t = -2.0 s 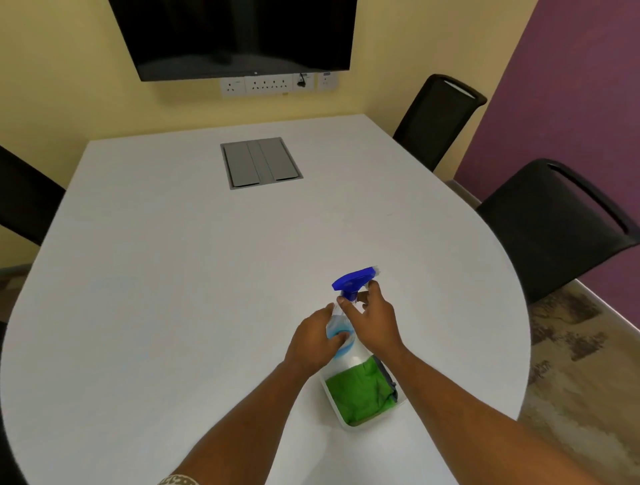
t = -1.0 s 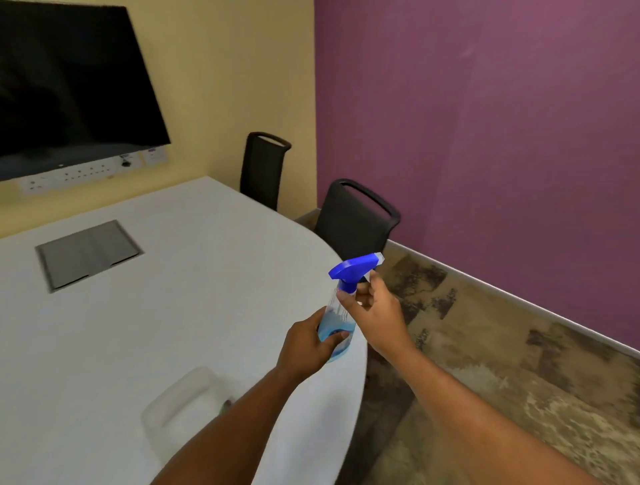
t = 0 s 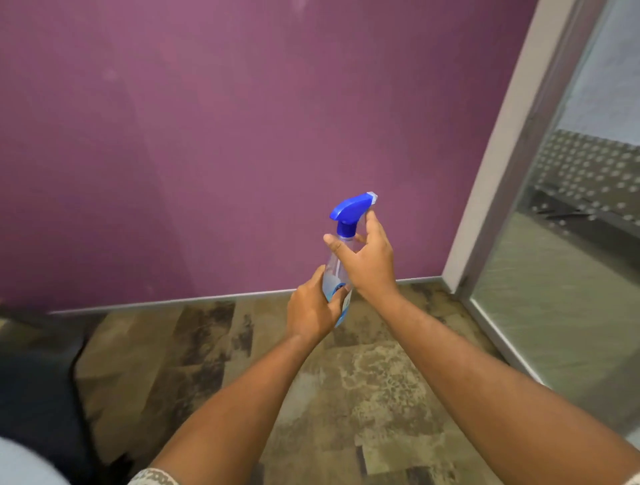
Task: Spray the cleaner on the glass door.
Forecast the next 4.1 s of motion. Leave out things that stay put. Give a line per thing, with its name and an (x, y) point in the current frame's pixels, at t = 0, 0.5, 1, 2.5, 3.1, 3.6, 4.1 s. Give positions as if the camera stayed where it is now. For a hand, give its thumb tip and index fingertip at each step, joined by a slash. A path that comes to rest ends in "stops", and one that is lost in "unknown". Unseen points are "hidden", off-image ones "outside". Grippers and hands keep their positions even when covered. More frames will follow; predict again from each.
clear spray bottle with blue trigger: (340, 260) (411, 212) (476, 178) (582, 108) (578, 101) (577, 103) (571, 108)
left hand: (347, 283)/(331, 270) (420, 225)/(405, 221) (475, 201)/(476, 190) (584, 127)/(586, 111) (577, 118)/(581, 106) (575, 122)/(581, 108) (566, 121)/(579, 115)
right hand: (328, 235)/(354, 208) (410, 187)/(426, 172) (479, 146)/(492, 136) (585, 75)/(593, 69) (580, 65)/(586, 66) (577, 66)/(583, 69) (570, 70)/(583, 75)

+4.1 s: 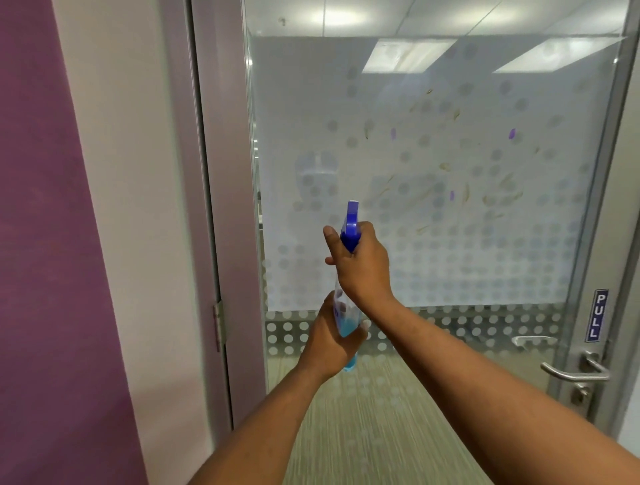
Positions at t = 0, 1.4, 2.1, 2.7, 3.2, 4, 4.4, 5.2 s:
clear spray bottle with blue trigger: (346, 290) (534, 338) (563, 204) (462, 177) (455, 262) (567, 323) outside hidden
left hand: (371, 321)/(347, 294) (513, 325)/(478, 292) (582, 244)/(513, 197) (470, 239)/(416, 192) (468, 281)/(420, 231) (577, 346)/(513, 273) outside unknown
right hand: (328, 229)/(344, 234) (524, 266)/(526, 271) (583, 116)/(582, 127) (452, 87)/(456, 102) (435, 182)/(443, 196) (532, 233)/(534, 243) outside outside

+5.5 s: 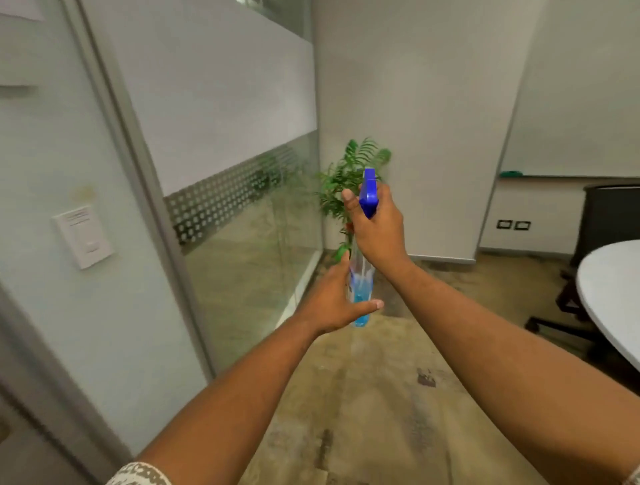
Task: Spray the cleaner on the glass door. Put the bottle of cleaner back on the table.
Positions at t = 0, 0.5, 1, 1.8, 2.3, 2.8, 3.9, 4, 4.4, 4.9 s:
clear spray bottle with blue trigger: (362, 260) (435, 230) (505, 202) (603, 228) outside outside outside stops
left hand: (390, 302)/(358, 250) (438, 268)/(429, 259) (508, 235)/(503, 224) (589, 252)/(591, 247) outside outside outside outside outside outside
right hand: (347, 192)/(361, 201) (432, 177)/(442, 183) (502, 188)/(511, 179) (594, 223)/(604, 223) outside outside outside outside outside outside

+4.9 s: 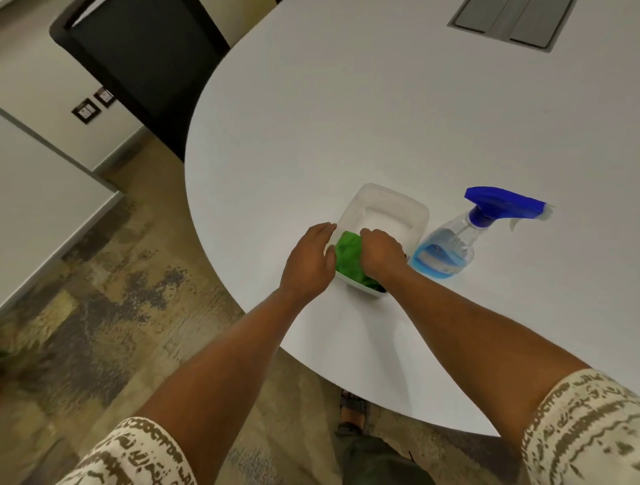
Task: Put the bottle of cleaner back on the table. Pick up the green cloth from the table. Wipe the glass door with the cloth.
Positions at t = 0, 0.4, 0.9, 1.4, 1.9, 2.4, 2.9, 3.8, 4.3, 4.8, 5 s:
green cloth with grey edge: (354, 260) (357, 253) (299, 264) (136, 458) outside outside hidden hidden hidden hidden hidden
left hand: (329, 247)/(331, 226) (329, 250)/(324, 224) (260, 263)/(260, 233) (81, 425)/(92, 415) outside outside unknown
right hand: (364, 249)/(363, 239) (368, 238)/(363, 232) (311, 247)/(313, 229) (148, 419)/(154, 399) outside outside unknown

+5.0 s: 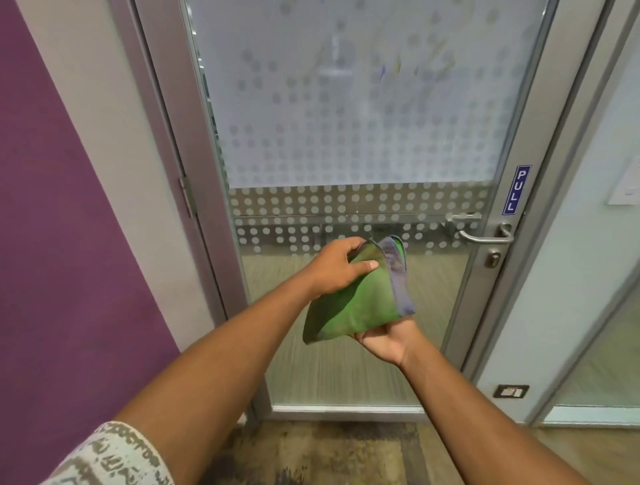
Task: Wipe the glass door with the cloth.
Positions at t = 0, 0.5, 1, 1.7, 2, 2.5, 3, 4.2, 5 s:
green cloth with grey edge: (362, 293) (369, 232) (375, 238) (358, 212) (347, 204) (362, 183) (360, 156) (299, 115) (328, 130)
left hand: (375, 263)/(374, 257) (375, 237)/(373, 229) (368, 238)/(376, 226) (295, 179)/(304, 146) (295, 180)/(304, 145) (295, 180)/(303, 145) (296, 179)/(301, 141) (279, 111)/(263, 60) (277, 112)/(266, 62)
right hand: (381, 270)/(349, 272) (359, 235)/(347, 225) (374, 233)/(368, 224) (356, 196)/(375, 201) (332, 190)/(359, 189) (346, 177)/(367, 168) (338, 153)/(358, 139) (276, 131)/(276, 108) (305, 140)/(314, 116)

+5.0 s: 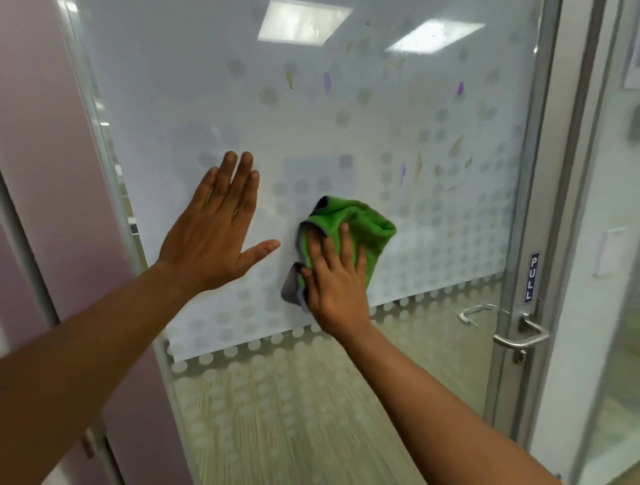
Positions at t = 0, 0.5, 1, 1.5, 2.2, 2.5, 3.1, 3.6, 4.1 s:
green cloth with grey edge: (342, 248) (399, 277) (443, 320) (448, 301) (480, 289) (459, 305) (466, 258) (388, 234) (389, 183)
left hand: (278, 236)/(252, 164) (369, 299)/(369, 237) (376, 307)/(381, 251) (404, 319)/(410, 266) (419, 322)/(428, 273) (419, 322)/(428, 273) (418, 322)/(426, 273) (339, 258)/(338, 200) (284, 225)/(265, 155)
right hand: (308, 265)/(317, 230) (368, 288)/(379, 256) (423, 308)/(440, 292) (424, 294)/(445, 275) (466, 276)/(482, 264) (435, 309)/(443, 285) (438, 268)/(444, 240) (354, 251)/(354, 217) (350, 187)/(367, 154)

